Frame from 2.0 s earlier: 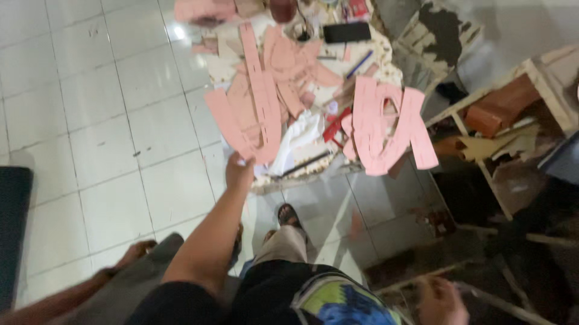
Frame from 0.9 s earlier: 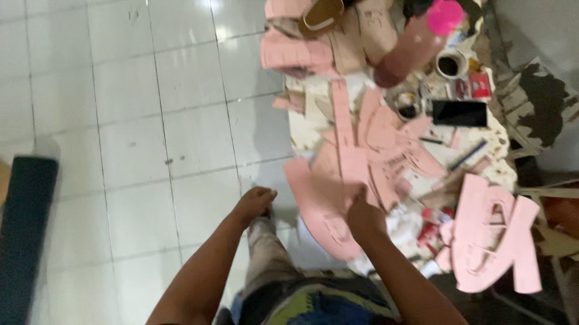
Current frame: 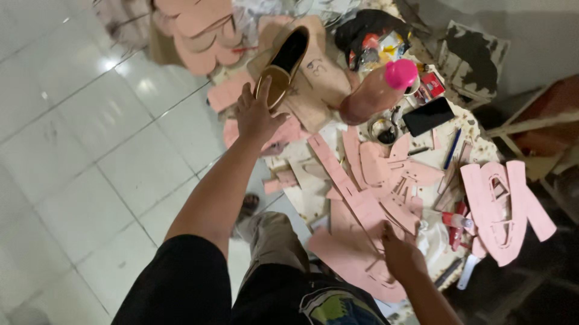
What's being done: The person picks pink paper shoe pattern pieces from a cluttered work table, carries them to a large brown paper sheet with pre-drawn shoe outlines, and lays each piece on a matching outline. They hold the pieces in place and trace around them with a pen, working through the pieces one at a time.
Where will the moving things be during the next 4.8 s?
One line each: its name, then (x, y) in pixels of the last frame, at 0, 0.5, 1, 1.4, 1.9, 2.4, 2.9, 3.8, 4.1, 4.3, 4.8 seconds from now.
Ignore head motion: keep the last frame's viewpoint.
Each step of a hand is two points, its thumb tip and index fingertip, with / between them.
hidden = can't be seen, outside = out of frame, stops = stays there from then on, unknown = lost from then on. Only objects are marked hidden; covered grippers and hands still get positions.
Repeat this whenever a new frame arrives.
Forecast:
brown loafer shoe: (281, 68) outside (213, 5) stops
stack of pink U-shaped patterns: (267, 135) (267, 135) (271, 129) (274, 131) (265, 123) (273, 155) (309, 217) (328, 256) (347, 267) (366, 279) (308, 166)
pink U-shaped pattern pieces: hidden (246, 86) (246, 86) (246, 86) (246, 86) (246, 86) (287, 138) (295, 154) (319, 164) (321, 168) (311, 156)
left hand: (285, 116)/(267, 74) (238, 40)/outside (235, 92)/(228, 66) (240, 132)/(232, 115) (233, 111)/(231, 116) (235, 92)/(238, 107) (255, 155)/(263, 148) (276, 156)/(289, 148) (305, 178)/(316, 172) (297, 180)/(306, 174) (287, 136)/(301, 152)
right hand: (391, 249)/(385, 226) (316, 189)/(326, 184) (270, 156)/(269, 163) (284, 188)/(283, 183) (275, 177)/(272, 181) (298, 218)/(297, 206) (304, 281)/(311, 262) (312, 318)/(323, 292) (319, 320)/(326, 312) outside (320, 209)/(322, 203)

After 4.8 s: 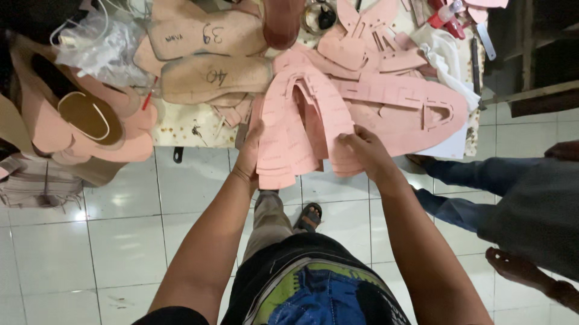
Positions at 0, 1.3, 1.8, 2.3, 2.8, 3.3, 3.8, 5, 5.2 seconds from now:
stack of pink U-shaped patterns: (306, 122) (327, 116) (301, 130) (243, 116) (249, 110) (191, 112) (198, 98) (83, 195) (79, 197)
pink U-shaped pattern pieces: (299, 113) (326, 116) (341, 114) (320, 100) (253, 124) (196, 111) hidden hidden hidden
pink U-shaped pattern piece: hidden hidden hidden (352, 101) (352, 101) (344, 108) (221, 116) (86, 203) (82, 206)
stack of numbered tan insole templates: (212, 59) (212, 59) (212, 59) (212, 59) (212, 59) (212, 59) (212, 59) (209, 55) (210, 46)
left hand: (261, 121)/(283, 118) (284, 112)/(306, 116) (277, 140)/(289, 131) (231, 142)/(240, 129) (260, 121)/(254, 103) (224, 140)/(211, 121) (263, 177)/(234, 127) (117, 233)/(119, 215) (116, 238)/(118, 217)
right hand: (344, 136)/(340, 131) (363, 150)/(367, 149) (356, 154)/(356, 154) (334, 132)/(341, 130) (270, 147)/(271, 134) (353, 127)/(382, 114) (242, 199)/(236, 160) (252, 97)/(256, 53) (258, 81)/(257, 61)

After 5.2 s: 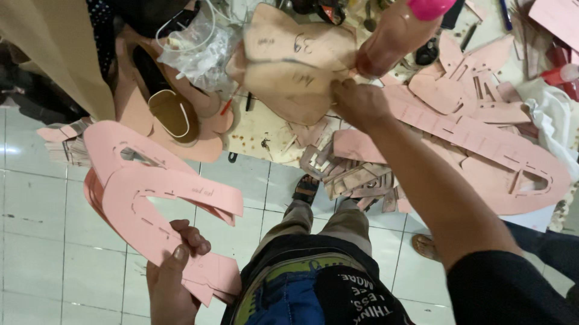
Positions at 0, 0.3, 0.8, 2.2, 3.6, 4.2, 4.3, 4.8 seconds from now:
pink U-shaped pattern with crossbar: (508, 169) (508, 169) (508, 169) (508, 169) (508, 169) (501, 184) (507, 183) (498, 184)
long pink paper strip: (452, 130) (452, 130) (452, 130) (452, 130) (452, 130) (452, 130) (452, 130) (470, 136)
stack of pink U-shaped patterns: (156, 200) (166, 202) (174, 206) (171, 169) (336, 110) (316, 127) (312, 131) (290, 164)
pink U-shaped pattern piece: (166, 221) (173, 219) (180, 224) (186, 192) (379, 156) (363, 173) (361, 180) (354, 200)
stack of numbered tan insole templates: (297, 63) (284, 60) (285, 66) (241, 43) stops
left hand: (182, 249)/(184, 224) (189, 247)/(190, 225) (195, 249)/(196, 226) (180, 220)/(187, 195) (333, 175)/(334, 164) (316, 193)/(315, 171) (311, 199)/(310, 173) (304, 226)/(296, 204)
right hand: (333, 103)/(336, 83) (303, 109)/(309, 88) (286, 112)/(295, 80) (327, 154)/(334, 132) (457, 207)/(450, 211) (455, 197)/(461, 196) (468, 179)/(488, 164) (508, 179)/(509, 182)

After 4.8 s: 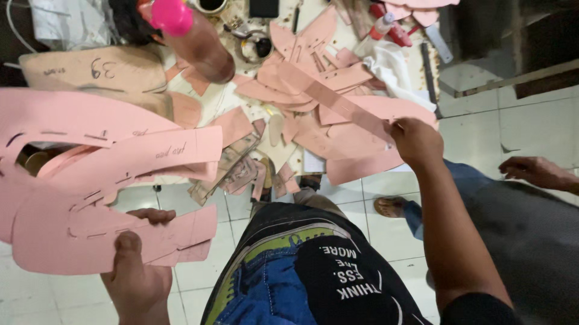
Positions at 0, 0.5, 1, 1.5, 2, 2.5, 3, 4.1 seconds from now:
pink U-shaped pattern with crossbar: (375, 135) (369, 138) (367, 141) (197, 157) (210, 157) (210, 154) (186, 166) (186, 166)
long pink paper strip: (335, 101) (355, 111) (372, 86) (192, 83) (192, 117) (203, 121) (152, 111) (250, 74)
stack of pink U-shaped patterns: (100, 185) (135, 168) (135, 161) (53, 200) outside outside (1, 172) (300, 84)
pink U-shaped pattern piece: (118, 203) (151, 187) (141, 176) (56, 202) (5, 218) outside (1, 206) (291, 110)
left hand: (125, 233)/(133, 216) (161, 215)/(162, 196) (115, 169)/(120, 152) (4, 209)/(12, 188) (3, 244)/(3, 225) outside (74, 235)/(58, 224) (285, 152)/(291, 141)
right hand: (387, 127)/(393, 129) (396, 149)/(423, 107) (424, 137)/(434, 130) (255, 151)/(258, 141) (240, 152)/(241, 142) (267, 154)/(274, 138) (238, 200)/(237, 199) (373, 133)/(376, 120)

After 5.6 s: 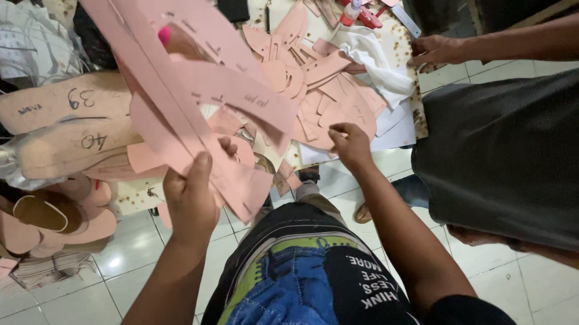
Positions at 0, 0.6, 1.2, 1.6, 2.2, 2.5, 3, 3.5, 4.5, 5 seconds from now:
pink U-shaped pattern with crossbar: (185, 172) (185, 172) (185, 172) (185, 172) (185, 172) (185, 172) (191, 163) (188, 166) (189, 164) (86, 164)
long pink paper strip: (172, 104) (131, 107) (326, 93) (372, 91) (357, 91) (376, 86) (373, 53) (382, 64) (395, 210) (395, 210)
stack of pink U-shaped patterns: (208, 95) (167, 105) (328, 100) (386, 100) (377, 76) (370, 80) (357, 46) (354, 61) (317, 192) (317, 192)
pink U-shaped pattern piece: (217, 122) (178, 115) hidden hidden hidden hidden hidden hidden hidden hidden
left hand: (209, 155)/(218, 139) (189, 165)/(187, 148) (300, 124)/(311, 117) (337, 133)/(346, 126) (345, 111)/(363, 113) (351, 121)/(363, 119) (253, 170)/(232, 147) (254, 178)/(238, 149) (220, 208)/(209, 178) (154, 194)/(141, 175)
right hand: (329, 130)/(330, 127) (307, 146)/(305, 132) (314, 173)/(332, 146) (352, 160)/(356, 160) (361, 160)/(366, 146) (367, 151)/(366, 142) (359, 112)/(360, 107) (384, 103)/(382, 107) (270, 89)/(274, 54) (263, 120)/(268, 97)

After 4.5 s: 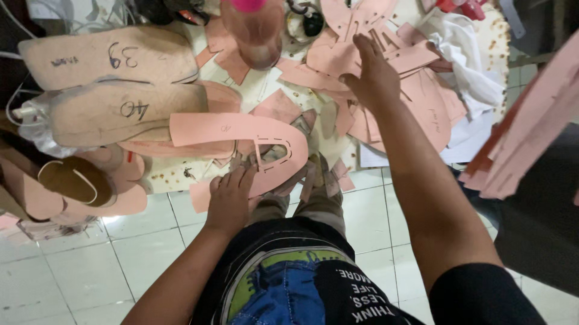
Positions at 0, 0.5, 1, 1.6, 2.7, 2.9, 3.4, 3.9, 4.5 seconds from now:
pink U-shaped pattern with crossbar: (242, 153) (138, 142) (124, 129) (137, 118) stops
small curved pink pattern piece: (226, 54) (226, 54) (226, 54) (226, 54) (218, 44) (212, 52) (246, 99) (209, 84) (208, 84)
worn brown pattern strips: hidden (269, 160) (245, 169) (266, 141) (242, 139) stops
left hand: (260, 200)/(253, 167) (194, 178)/(184, 157) (176, 155)/(157, 132) (248, 166)/(241, 137) (239, 54)/(214, 48) (219, 56)/(211, 62) (235, 116)/(236, 113) (203, 121)/(209, 106) (319, 171)/(325, 140)
right hand: (340, 76)/(354, 34) (323, 109)/(333, 84) (282, 161)/(269, 141) (330, 163)/(345, 145) (344, 190)/(351, 183) (340, 183)/(346, 178) (344, 174)/(350, 170) (382, 165)/(388, 161) (360, 147)/(364, 137)

